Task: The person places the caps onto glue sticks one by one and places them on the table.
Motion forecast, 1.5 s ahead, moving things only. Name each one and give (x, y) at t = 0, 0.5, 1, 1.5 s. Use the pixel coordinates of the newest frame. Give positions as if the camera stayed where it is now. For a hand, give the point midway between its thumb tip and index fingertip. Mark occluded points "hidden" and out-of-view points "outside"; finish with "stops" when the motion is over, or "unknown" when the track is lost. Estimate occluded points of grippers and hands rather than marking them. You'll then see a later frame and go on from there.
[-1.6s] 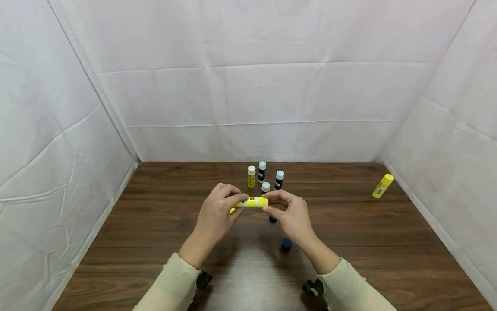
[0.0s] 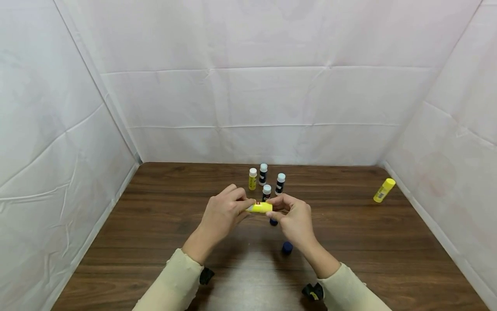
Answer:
yellow glue stick: (253, 207) (256, 208) (269, 203) (309, 201)
yellow glue stick cap: (269, 207) (272, 206) (287, 201) (326, 199)
right hand: (267, 205) (269, 204) (286, 198) (322, 196)

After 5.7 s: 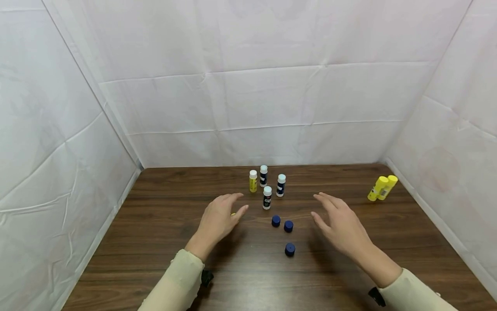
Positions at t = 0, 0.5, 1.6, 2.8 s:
left hand: (248, 199) (248, 198) (251, 191) (251, 184)
right hand: (313, 203) (296, 211) (292, 216) (296, 222)

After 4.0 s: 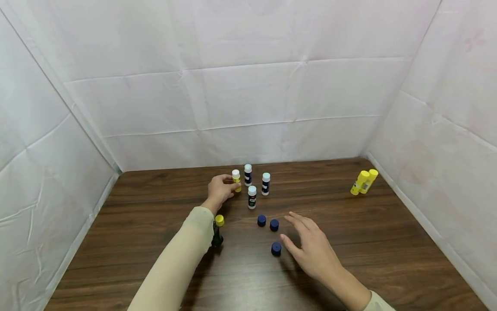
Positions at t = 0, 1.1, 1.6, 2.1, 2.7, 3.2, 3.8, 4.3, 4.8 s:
yellow glue stick: (237, 181) (226, 175) (220, 178) (216, 179) (216, 182) (211, 187) (204, 196) (201, 199) (203, 201)
left hand: (240, 180) (230, 174) (225, 177) (220, 177) (221, 180) (216, 185) (210, 195) (207, 199) (208, 200)
right hand: (283, 223) (279, 215) (269, 205) (249, 204) (228, 208) (222, 218) (218, 223) (221, 222) (224, 222)

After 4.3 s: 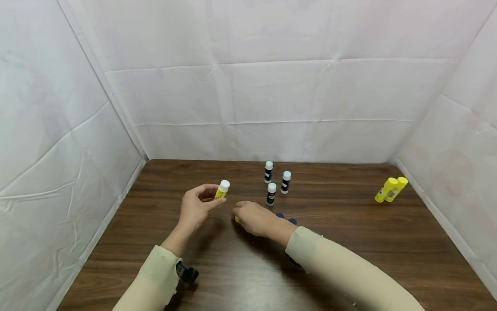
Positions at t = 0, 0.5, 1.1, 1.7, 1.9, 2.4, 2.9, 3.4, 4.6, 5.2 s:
yellow glue stick: (221, 192) (223, 193) (223, 195) (225, 195) (226, 195) (232, 196) (237, 199) (241, 200) (246, 200) (248, 201)
yellow glue stick cap: (237, 219) (239, 220) (243, 218) (258, 203) (263, 200) stops
left hand: (227, 192) (228, 194) (228, 195) (230, 196) (232, 197) (236, 197) (240, 199) (243, 199) (246, 200) (249, 200)
right hand: (239, 216) (241, 217) (244, 215) (258, 203) (263, 201) stops

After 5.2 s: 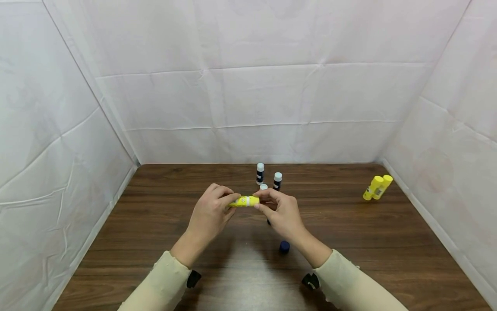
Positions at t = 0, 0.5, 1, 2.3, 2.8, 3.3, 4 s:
yellow glue stick: (240, 202) (242, 202) (244, 201) (247, 203) (250, 202) (259, 200) (288, 197)
yellow glue stick cap: (255, 200) (256, 201) (258, 200) (260, 202) (263, 199) (277, 197) (306, 194)
left hand: (241, 201) (244, 200) (246, 199) (248, 200) (251, 200) stops
right hand: (256, 199) (257, 199) (258, 198) (260, 199) (261, 197) (276, 195) (304, 192)

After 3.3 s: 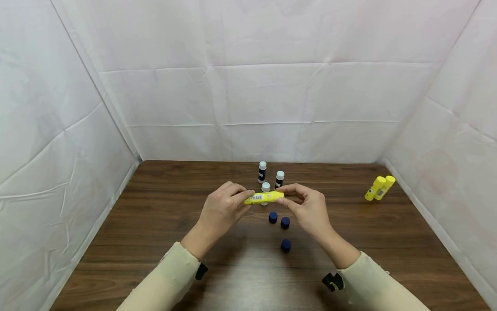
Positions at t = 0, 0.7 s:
yellow glue stick: (262, 198) (290, 196)
yellow glue stick cap: (280, 195) (308, 193)
right hand: (278, 194) (307, 191)

